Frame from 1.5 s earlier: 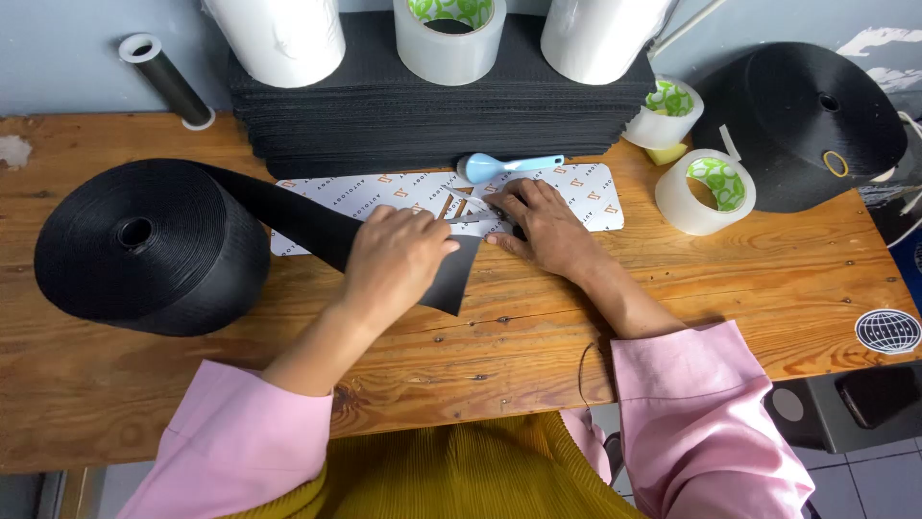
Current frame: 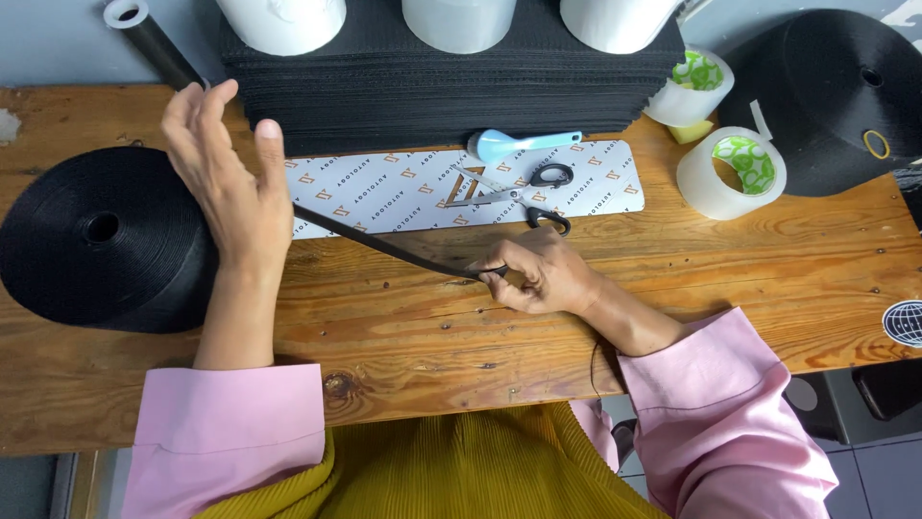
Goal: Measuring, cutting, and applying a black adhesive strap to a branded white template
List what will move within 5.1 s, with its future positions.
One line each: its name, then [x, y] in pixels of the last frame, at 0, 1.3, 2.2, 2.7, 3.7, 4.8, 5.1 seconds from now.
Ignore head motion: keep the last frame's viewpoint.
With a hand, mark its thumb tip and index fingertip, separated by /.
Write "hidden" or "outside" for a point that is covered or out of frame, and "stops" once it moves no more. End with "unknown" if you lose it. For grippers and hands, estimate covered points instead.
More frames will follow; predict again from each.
black-handled scissors: [519, 193] [519, 193] [518, 191] [524, 208] [545, 168] [558, 158] [591, 146]
left hand: [266, 125]/[231, 86] [441, 235]/[416, 228] [449, 217]/[468, 222] [453, 223]/[463, 233] [453, 224]/[461, 235] [447, 226]/[461, 237] [442, 219]/[461, 240]
right hand: [486, 268]/[483, 267] [525, 247]/[515, 241] [533, 218]/[530, 173] [539, 221]/[539, 201] [557, 177]/[551, 146] [570, 169]/[549, 136] [580, 156]/[587, 115]

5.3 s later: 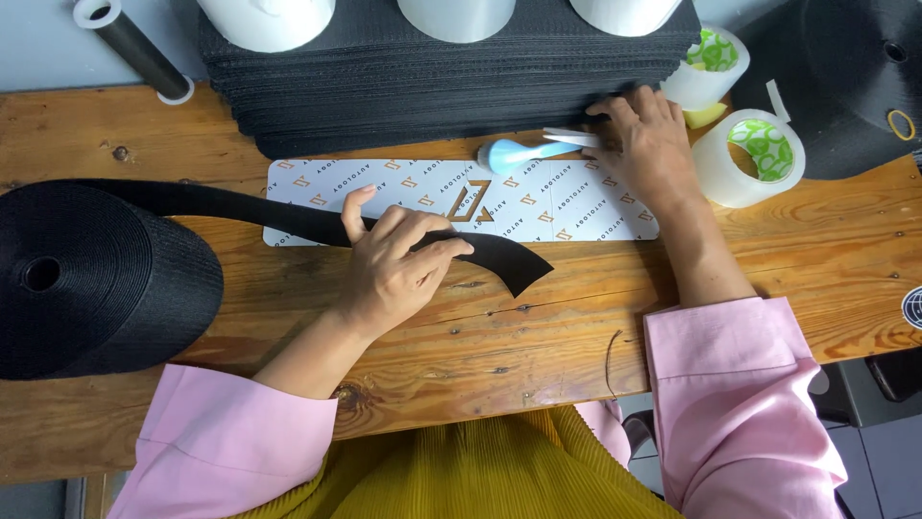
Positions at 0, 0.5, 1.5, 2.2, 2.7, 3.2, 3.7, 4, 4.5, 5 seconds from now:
black strap roll with loose end: [92, 280] [94, 281] [103, 282] [98, 284] [96, 284] [111, 283] [122, 281] [117, 280] [121, 280] [106, 279]
white branded template with black back: [462, 202] [465, 203] [472, 213] [469, 211] [478, 225] [479, 191] [380, 178] [354, 181] [354, 178] [350, 164]
left hand: [441, 230]/[466, 250] [449, 239]/[463, 250] [456, 236]/[466, 251] [468, 240]/[475, 227] [472, 235]/[472, 227] [479, 200]/[477, 193] [505, 197]/[493, 198] [497, 187]/[483, 188] [500, 190]/[493, 156] [377, 159]/[364, 136]
right hand: [591, 152]/[594, 108] [559, 158]/[555, 144] [519, 199]/[519, 166] [540, 206]/[527, 195] [504, 217]/[500, 203] [617, 183]/[614, 165] [573, 206]/[544, 167] [538, 241]/[548, 184] [532, 218]/[537, 198] [550, 210]/[546, 207]

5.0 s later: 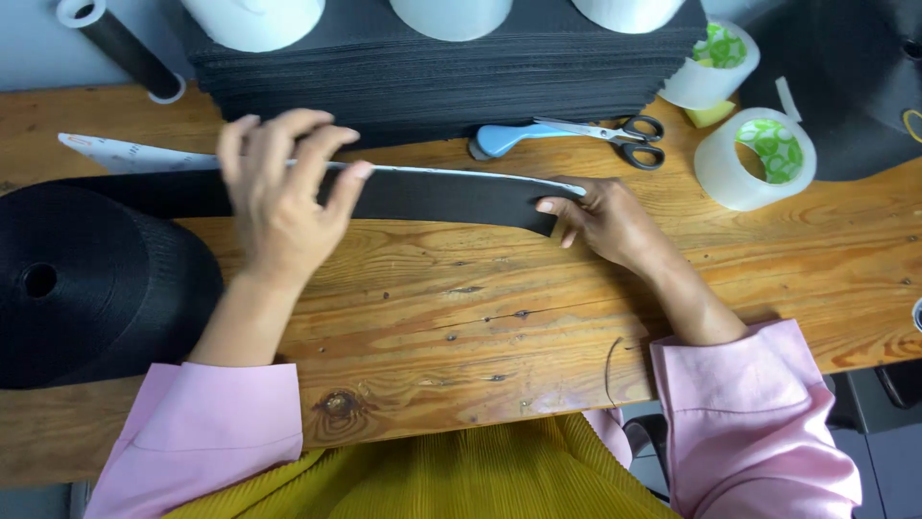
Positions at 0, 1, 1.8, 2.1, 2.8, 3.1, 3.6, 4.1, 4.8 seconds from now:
black strap roll with loose end: [89, 285] [38, 286] [45, 268] [22, 273] [34, 274] [38, 273] [44, 275] [87, 293] [14, 275]
white branded template with black back: [339, 167] [386, 174] [400, 180] [393, 177] [399, 160] [398, 160] [398, 153] [403, 149] [379, 154]
left hand: [367, 162]/[352, 138] [99, 214]/[37, 163] [242, 177]/[214, 132] [231, 188]/[183, 174] [186, 160]/[179, 163] [173, 158]/[170, 157] [160, 154]/[169, 161] [173, 156]/[174, 160] [136, 177]/[107, 115]
right hand: [549, 211]/[545, 208] [589, 180]/[592, 186] [597, 185]/[601, 191] [598, 184]/[603, 192] [601, 201]/[594, 206] [604, 201]/[596, 210] [604, 199]/[617, 215] [606, 202]/[613, 172] [608, 202]/[636, 195]

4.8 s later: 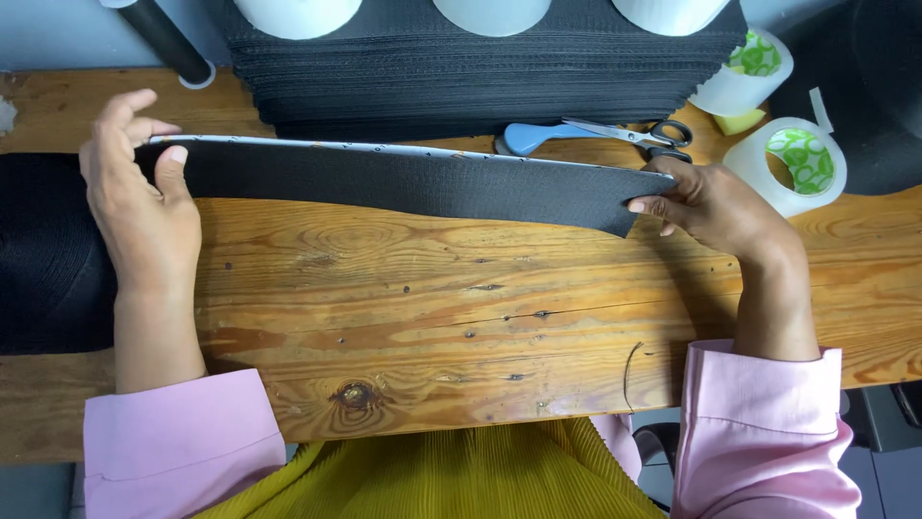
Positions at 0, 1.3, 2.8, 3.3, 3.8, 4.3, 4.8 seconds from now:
black strap roll with loose end: [55, 254] [120, 258] [65, 239] [61, 241] [49, 236] [40, 236] [39, 235]
white branded template with black back: [411, 150] [429, 150] [429, 158] [424, 161] [422, 160] stops
left hand: [171, 163]/[150, 99] [322, 162]/[307, 162] [397, 167]/[381, 163] [398, 166]/[376, 160] [397, 167]/[376, 163] [390, 167]/[371, 162] [390, 165]/[377, 155]
right hand: [635, 208]/[664, 202] [647, 204]/[668, 203] [656, 192]/[657, 191] [655, 195]/[661, 195] [654, 200]/[653, 190] [653, 194]/[650, 184] [652, 192]/[651, 190]

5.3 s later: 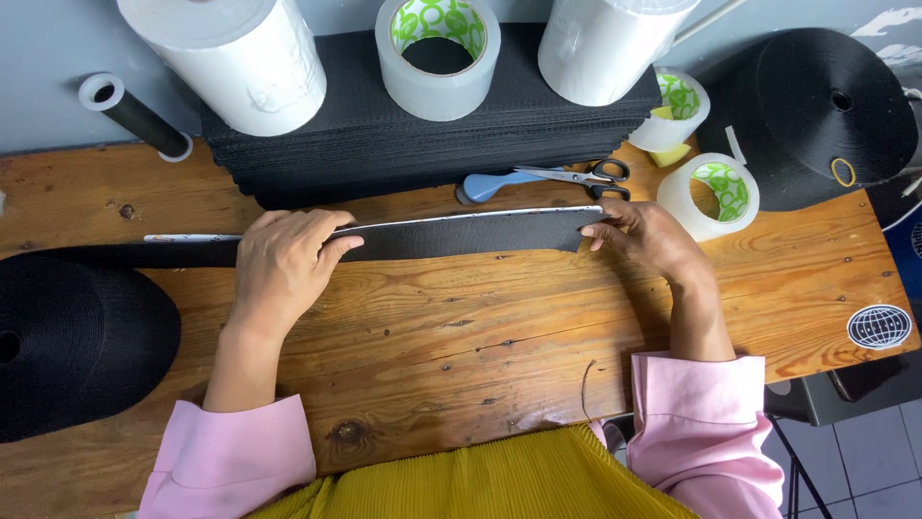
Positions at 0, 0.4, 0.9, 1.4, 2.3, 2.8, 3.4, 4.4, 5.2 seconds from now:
black strap roll with loose end: [72, 343] [50, 348] [1, 360] outside [5, 356] outside [58, 337] stops
white branded template with black back: [383, 223] [380, 227] [383, 244] [388, 243] [386, 237] [383, 233] [384, 225] [381, 228] [395, 227]
left hand: [359, 239]/[351, 222] [354, 238]/[349, 228] [350, 242]/[344, 226] [353, 243]/[360, 230] [362, 240]/[364, 229] [364, 238]/[365, 226] [360, 235]/[357, 225] [361, 237]/[355, 229] [384, 240]/[382, 223]
right hand: [587, 232]/[585, 229] [587, 236]/[586, 206] [461, 238]/[449, 215] [446, 263]/[430, 228] [457, 295]/[471, 280] [547, 268]/[529, 226] [576, 231]/[597, 228] [570, 203]/[586, 205] [575, 216]/[588, 200]

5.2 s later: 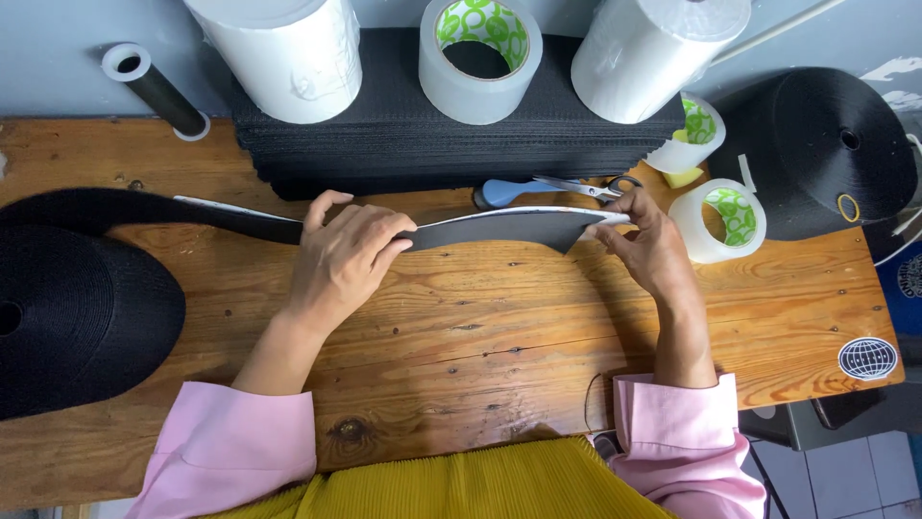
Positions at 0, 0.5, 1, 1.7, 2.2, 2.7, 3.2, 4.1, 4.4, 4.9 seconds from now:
white branded template with black back: [418, 226] [468, 198] [535, 150] [533, 211] [501, 240] [492, 247] [464, 240] [448, 253] [442, 247] [436, 220]
left hand: [410, 238]/[411, 222] [406, 221]/[396, 174] [422, 234]/[340, 198] [414, 216]/[421, 243] [390, 222]/[443, 201] [395, 230]/[434, 217] [412, 270]/[440, 232] [388, 293]/[423, 247] [324, 261]/[344, 210] [273, 215]/[287, 215]
right hand: [594, 230]/[607, 216] [681, 203]/[689, 195] [813, 209]/[799, 220] [796, 206]/[788, 213] [731, 216]/[738, 206] [687, 221]/[692, 218] [632, 241]/[653, 231] [595, 224]/[605, 212] [596, 235]/[620, 227] [599, 233]/[618, 218]

